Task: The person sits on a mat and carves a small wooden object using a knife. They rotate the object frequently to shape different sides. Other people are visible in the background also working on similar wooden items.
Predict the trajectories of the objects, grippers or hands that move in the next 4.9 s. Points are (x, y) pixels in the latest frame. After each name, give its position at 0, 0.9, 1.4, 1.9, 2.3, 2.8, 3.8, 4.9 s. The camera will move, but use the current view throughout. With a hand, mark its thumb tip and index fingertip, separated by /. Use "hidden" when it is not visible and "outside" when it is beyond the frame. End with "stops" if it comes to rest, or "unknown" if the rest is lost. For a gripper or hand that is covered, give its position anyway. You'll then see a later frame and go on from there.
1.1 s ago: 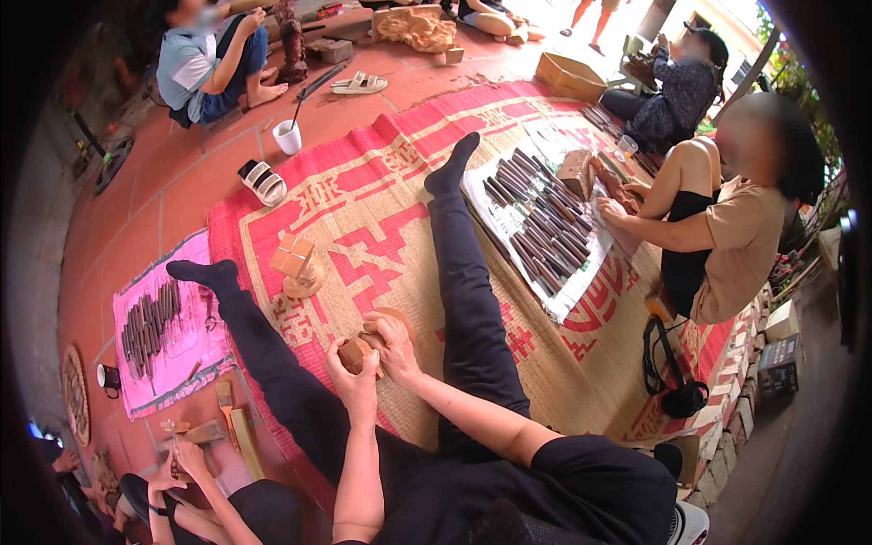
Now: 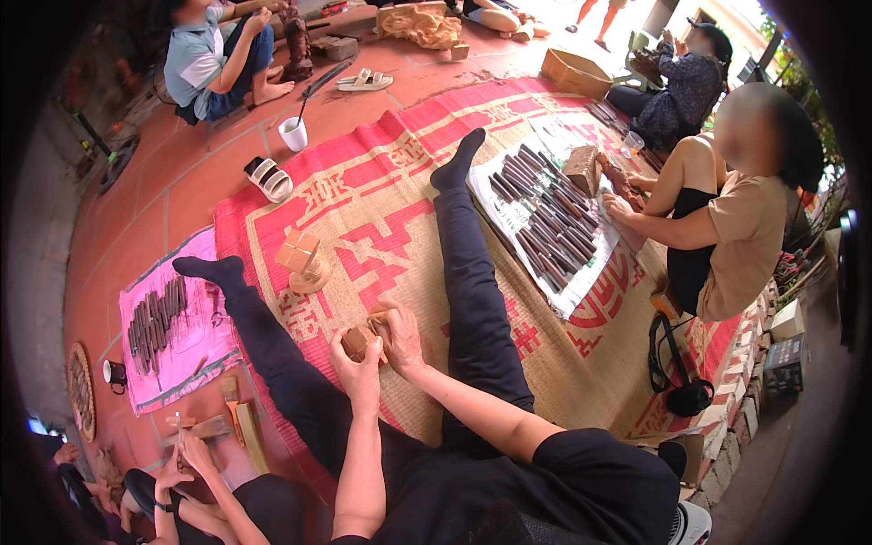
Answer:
right hand: (376, 323)/(382, 318) (389, 315)/(396, 309) (400, 312)/(405, 305) (385, 322)/(391, 317) (385, 320)/(390, 315) (382, 322)/(388, 314) (396, 313)/(403, 307) (397, 317)/(404, 311)

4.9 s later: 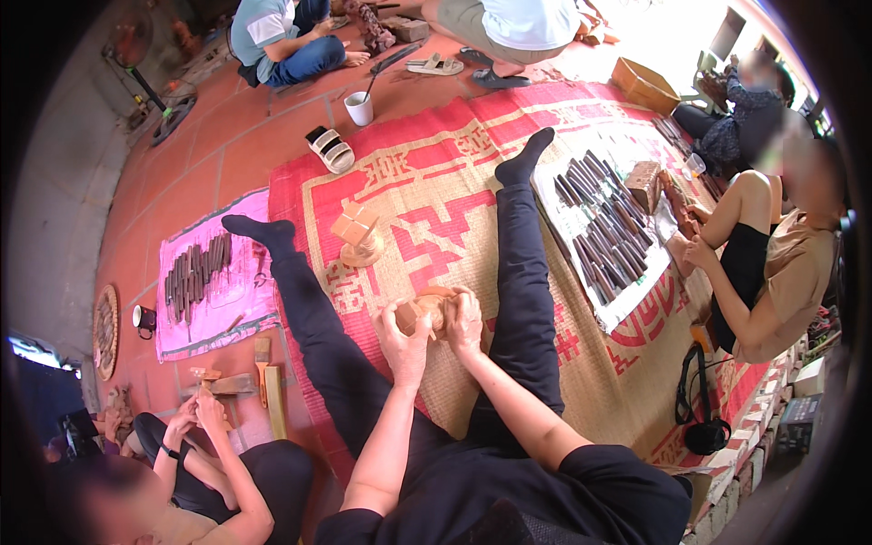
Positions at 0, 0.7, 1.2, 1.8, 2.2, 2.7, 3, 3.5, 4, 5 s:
small carving blade: hidden hidden (471, 304) (462, 324) (460, 305) (451, 304) (446, 303) (441, 302) (445, 299) hidden
left hand: (426, 317)/(401, 304) (425, 316)/(399, 304) (402, 310)/(384, 300) (380, 309)/(370, 300) (384, 312)/(369, 303) (391, 316)/(375, 305) (394, 317)/(377, 305) (385, 317)/(370, 306) (397, 321)/(380, 309) (404, 323)/(385, 310)
right hand: (444, 304)/(452, 300) (436, 313)/(444, 309) (474, 303)/(471, 307) (464, 324)/(460, 326) (461, 311)/(458, 311) (412, 327)/(427, 322) (436, 314)/(449, 310) (436, 316)/(449, 317) (439, 302)/(450, 305) (427, 308)/(438, 306)

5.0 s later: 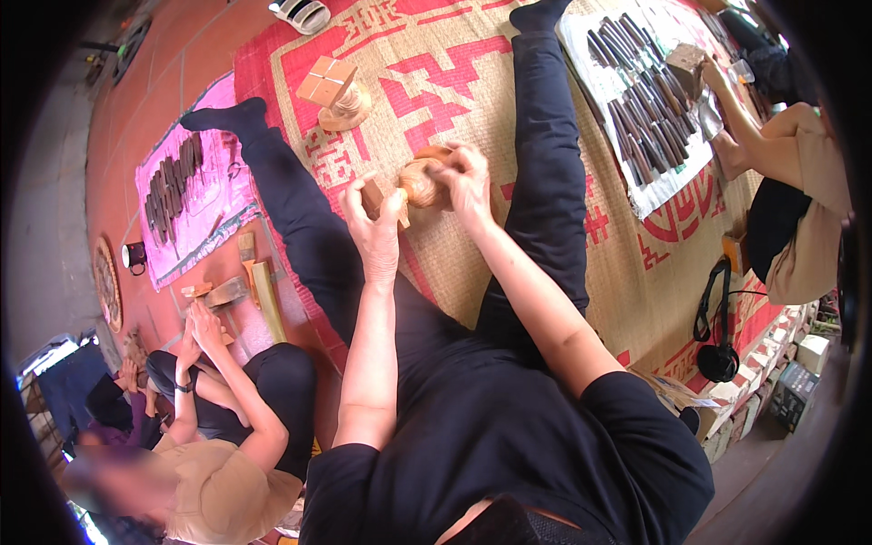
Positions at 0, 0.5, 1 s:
carved wooden figurine with round base: (414, 185) (421, 186) (434, 193)
left hand: (399, 193)/(375, 178) (404, 196)/(378, 180) (432, 213)/(401, 187)
right hand: (429, 171)/(443, 168) (434, 153)/(448, 151) (440, 149)/(452, 148)

